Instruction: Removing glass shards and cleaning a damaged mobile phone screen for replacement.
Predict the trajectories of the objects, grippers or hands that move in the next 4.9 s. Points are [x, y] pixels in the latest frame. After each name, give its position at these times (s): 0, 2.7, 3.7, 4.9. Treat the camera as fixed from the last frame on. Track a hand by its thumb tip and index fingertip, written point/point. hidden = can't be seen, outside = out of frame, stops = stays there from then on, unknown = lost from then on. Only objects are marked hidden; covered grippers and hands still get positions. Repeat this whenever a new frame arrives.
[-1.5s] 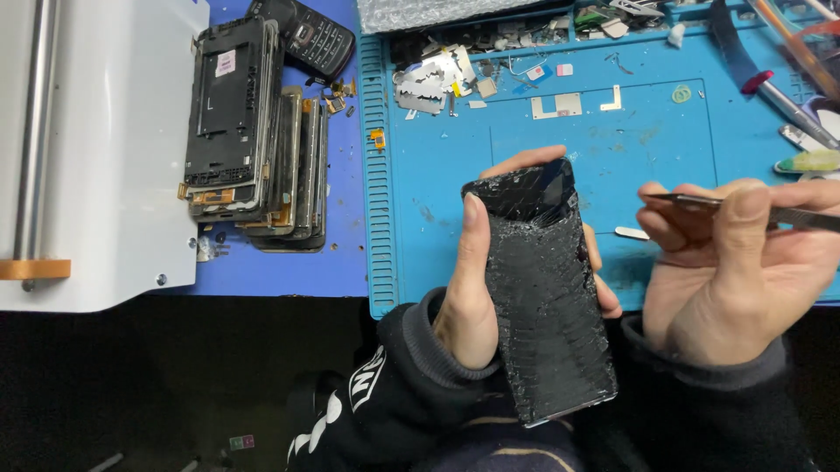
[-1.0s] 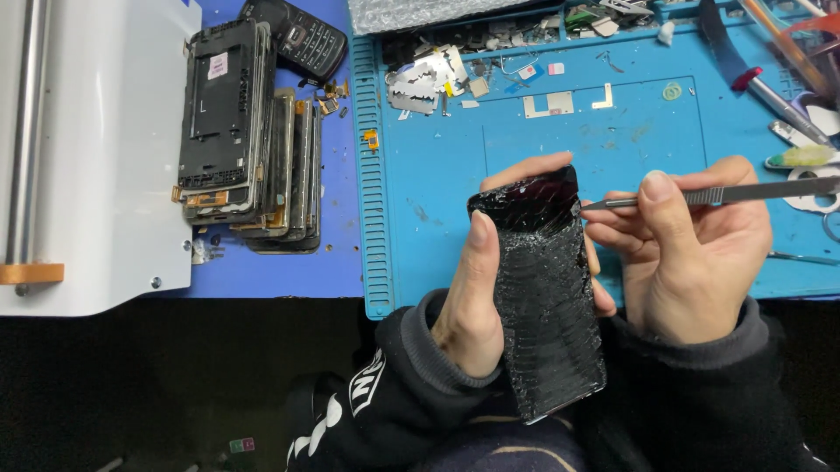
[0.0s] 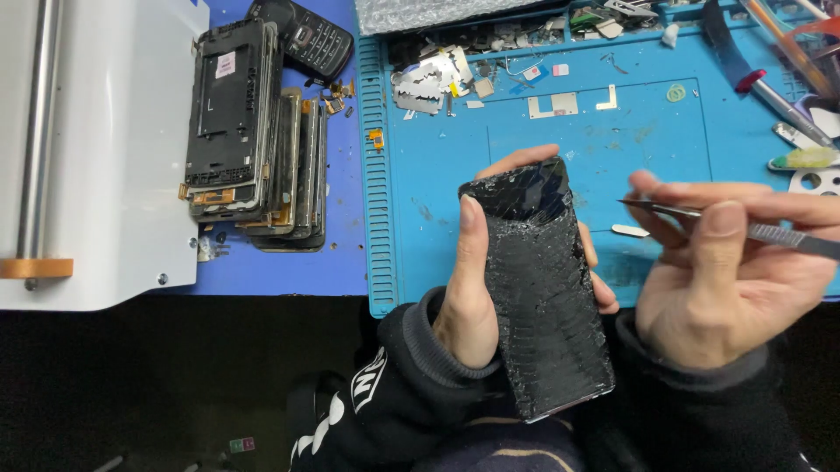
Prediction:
black phone with shattered screen: [539, 288] [343, 265] [537, 285] [532, 280]
metal scalpel: [748, 229] [827, 421] hidden [698, 203]
left hand: [455, 196]/[544, 161] [335, 201]/[375, 235] [438, 194]/[545, 153] [433, 199]/[549, 185]
right hand: [717, 206]/[744, 205] [795, 428]/[827, 435] [779, 422]/[787, 354] [681, 192]/[699, 201]

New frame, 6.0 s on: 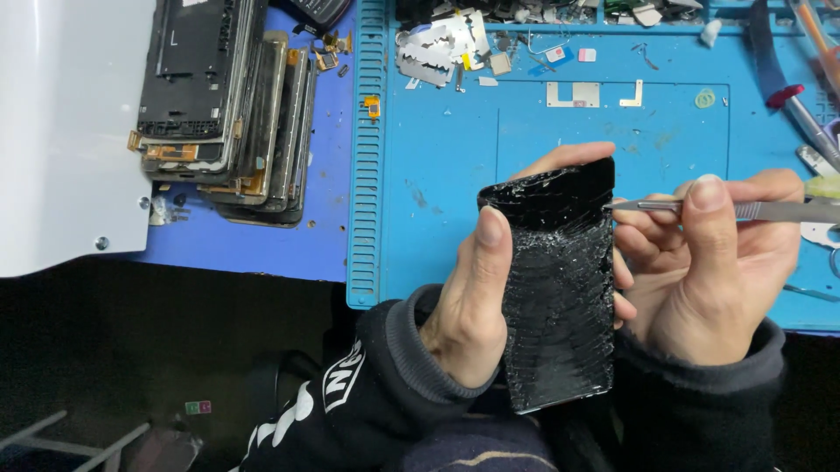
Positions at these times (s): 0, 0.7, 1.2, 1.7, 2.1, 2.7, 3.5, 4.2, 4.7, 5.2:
black phone with shattered screen: [555, 286] [547, 298] [554, 291] [549, 294] [550, 297] [547, 301] [550, 300] [556, 295] [557, 296] [549, 305]
left hand: [477, 200]/[598, 156] [466, 191]/[594, 165] [467, 199]/[576, 160] [458, 198]/[578, 157] [467, 191]/[583, 159] [472, 191]/[594, 165] [474, 189]/[597, 164] [479, 195]/[598, 165] [488, 197]/[598, 165] [503, 194]/[615, 165]
right hand: [709, 192]/[728, 202] [706, 189]/[720, 198] [711, 187]/[723, 198] [703, 186]/[714, 195] [704, 183]/[708, 193] [708, 174]/[709, 193] [728, 181]/[718, 194] [729, 177]/[708, 192] [741, 175]/[719, 191] [718, 176]/[714, 197]

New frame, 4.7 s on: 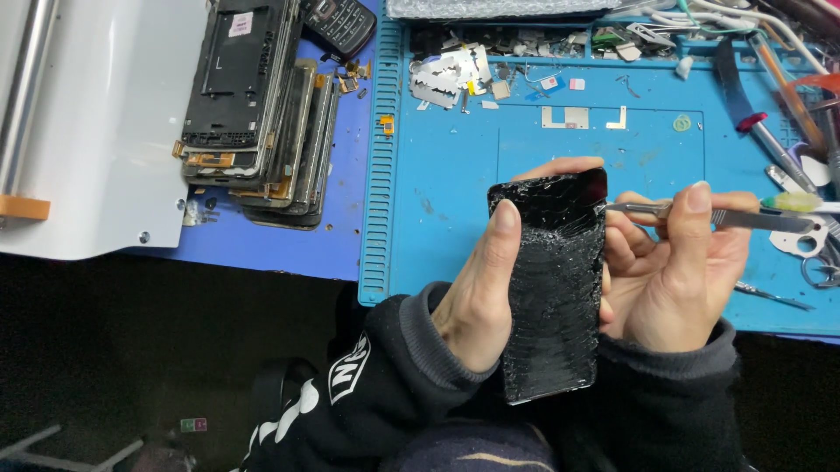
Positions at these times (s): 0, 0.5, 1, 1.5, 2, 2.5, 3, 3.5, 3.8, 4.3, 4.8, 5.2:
black phone with shattered screen: [553, 285] [546, 292] [538, 291] [563, 275] [569, 292] [576, 274] [588, 277] [592, 285] [584, 290] [558, 291] [564, 281] [567, 288]
metal scalpel: [709, 215] [709, 211] [707, 205] [714, 200] [723, 185] [720, 181] [726, 186] [730, 191] [731, 193] [744, 188] [782, 229] [766, 254]
left hand: [496, 195]/[586, 177] [508, 193]/[600, 177] [514, 187]/[603, 184] [517, 191]/[596, 170] [533, 178]/[621, 161] [537, 179]/[612, 154] [548, 197]/[605, 153] [555, 205]/[611, 161] [555, 203]/[614, 170] [542, 181]/[612, 176] [520, 174]/[594, 153] [511, 172]/[590, 141]
right hand: [706, 191]/[690, 206] [688, 192]/[686, 211] [685, 186]/[683, 203] [705, 178]/[691, 195] [704, 164]/[691, 172] [699, 161]/[691, 172] [713, 159]/[697, 171] [716, 166]/[702, 175] [710, 172]/[701, 178] [710, 180]/[698, 181] [710, 208]/[712, 206] [702, 219]/[706, 203]

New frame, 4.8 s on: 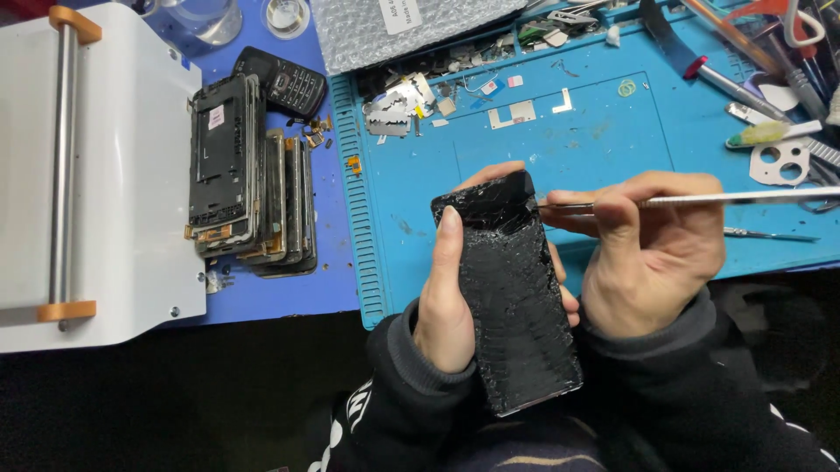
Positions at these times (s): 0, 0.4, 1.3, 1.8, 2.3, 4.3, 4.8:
black phone with shattered screen: [509, 291] [514, 296] [463, 294] [473, 293] [468, 287] [518, 296] [496, 311]
metal scalpel: [689, 201] [679, 227] [576, 224] [573, 228] [669, 299] hidden hidden
left hand: [439, 206]/[514, 168] [431, 207]/[504, 159] [363, 235]/[491, 167] [377, 240]/[497, 165] [362, 200]/[470, 149] [394, 221]/[540, 176] [373, 241]/[515, 199]
right hand: [613, 198]/[629, 191] [608, 209]/[617, 191] [541, 210]/[540, 186] [524, 205]/[537, 198] [619, 284]/[626, 266] unknown

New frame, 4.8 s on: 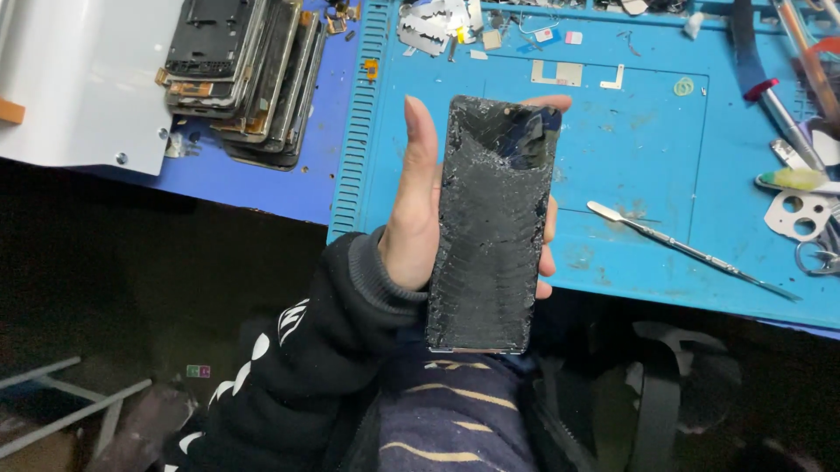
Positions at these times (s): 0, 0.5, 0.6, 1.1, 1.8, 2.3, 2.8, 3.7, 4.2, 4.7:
black phone with shattered screen: [493, 226] [490, 215] [485, 215] [485, 205] [485, 194] [488, 193] [493, 200] [485, 193] [482, 205] [486, 200]
metal scalpel: hidden [764, 393] outside [685, 163] [649, 188] [638, 191] [640, 192] [655, 202] [702, 185] [639, 198]
left hand: [385, 102]/[554, 111] [383, 93]/[550, 96] [384, 94]/[548, 92] [388, 90]/[531, 86] [406, 87]/[524, 79] [416, 95]/[519, 88] [420, 102]/[520, 94] [411, 101]/[511, 90] [405, 105]/[510, 81] [416, 101]/[506, 96]

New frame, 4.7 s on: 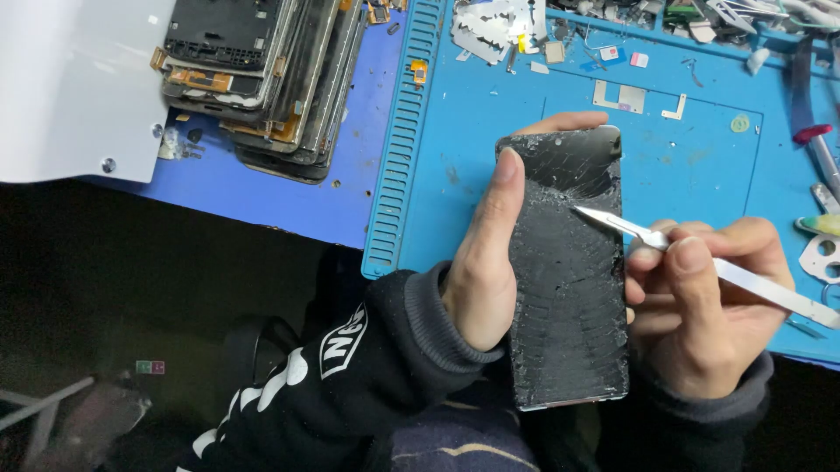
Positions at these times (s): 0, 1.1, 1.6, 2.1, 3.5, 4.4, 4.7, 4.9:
metal scalpel: [705, 262] [744, 268] [736, 261] [736, 260] [713, 268] [709, 275] [712, 277] [721, 279]
left hand: [497, 145]/[592, 145] [501, 145]/[603, 151] [507, 146]/[604, 156] [509, 140]/[610, 146] [499, 147]/[605, 160] [500, 148]/[596, 161] [490, 152]/[601, 140] [494, 148]/[592, 146]
right hand: [693, 245]/[695, 270] [721, 246]/[735, 263] [719, 238]/[731, 247] [718, 251]/[718, 248] [690, 248]/[690, 264] [686, 249]/[700, 261] [680, 244]/[704, 258] [687, 242]/[716, 258]

